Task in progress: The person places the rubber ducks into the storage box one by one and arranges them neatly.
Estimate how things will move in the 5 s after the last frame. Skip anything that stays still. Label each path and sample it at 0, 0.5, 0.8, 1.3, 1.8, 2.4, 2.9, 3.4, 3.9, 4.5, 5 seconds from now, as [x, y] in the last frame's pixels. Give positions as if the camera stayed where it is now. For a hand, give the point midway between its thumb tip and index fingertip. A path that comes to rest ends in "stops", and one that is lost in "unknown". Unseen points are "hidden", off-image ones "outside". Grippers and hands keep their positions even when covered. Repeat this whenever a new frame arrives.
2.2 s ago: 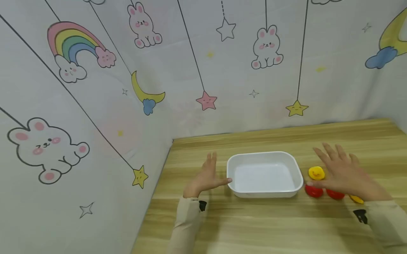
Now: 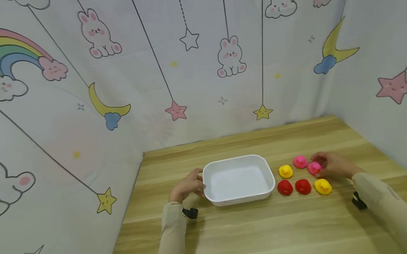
pink rubber duck: [314, 168] [305, 158] [299, 151] [288, 140] [262, 141] [232, 149] [218, 161] [215, 172] [216, 179] stops

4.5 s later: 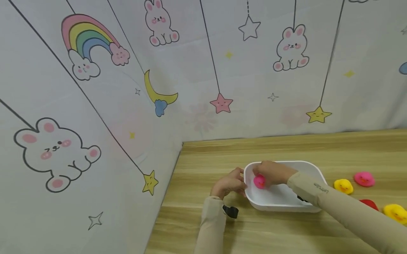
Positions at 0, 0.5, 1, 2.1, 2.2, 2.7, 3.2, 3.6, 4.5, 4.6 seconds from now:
pink rubber duck: [364, 179] [364, 179] [364, 179] [364, 179] [364, 179] [364, 179] [364, 177] [363, 177] [364, 159] [363, 157]
right hand: [255, 181] [265, 169] [292, 160] [358, 161] [363, 164] [362, 172] [354, 176] [352, 177] [351, 157] [350, 156]

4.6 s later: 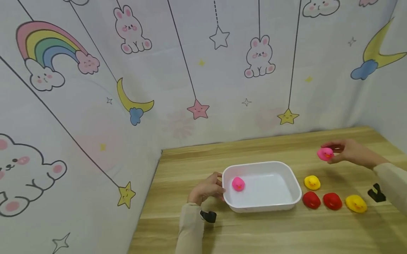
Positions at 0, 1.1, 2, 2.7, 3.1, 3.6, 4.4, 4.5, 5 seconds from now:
pink rubber duck: [326, 154] [279, 152] [252, 168] [256, 179] [256, 182] stops
right hand: [315, 153] [272, 152] [246, 167] [250, 180] [252, 181] [252, 183] [253, 171] [256, 169] [283, 161]

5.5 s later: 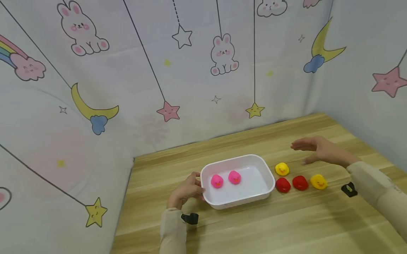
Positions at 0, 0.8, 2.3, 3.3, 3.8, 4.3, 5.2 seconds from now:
yellow rubber duck: [319, 182] [319, 182] [309, 162] [278, 152] [260, 156] [249, 165] [252, 174]
right hand: [290, 153] [314, 171] [302, 160] [272, 153] [254, 157] [244, 167] [247, 176]

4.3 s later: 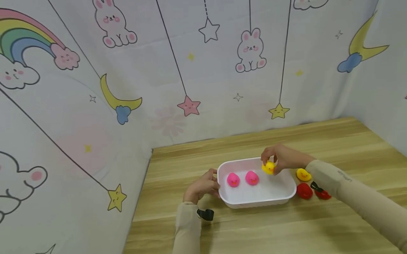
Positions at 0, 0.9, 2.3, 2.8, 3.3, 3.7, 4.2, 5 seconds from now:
yellow rubber duck: [269, 168] [270, 177] stops
red rubber duck: [323, 193] [323, 193] [323, 193] [323, 193] [323, 187] [320, 177] [305, 165] [265, 161]
right hand: [263, 169] [265, 178] [305, 169] [315, 186] [315, 188] [312, 175] [297, 163] [260, 160]

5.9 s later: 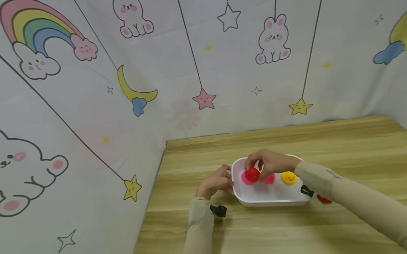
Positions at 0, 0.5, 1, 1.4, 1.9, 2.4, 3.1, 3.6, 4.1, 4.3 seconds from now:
red rubber duck: [252, 174] [250, 185] [250, 189] stops
right hand: [247, 175] [246, 185] [246, 190] [247, 191] [244, 184] [262, 171] [308, 164] [324, 174] [327, 190] [317, 192]

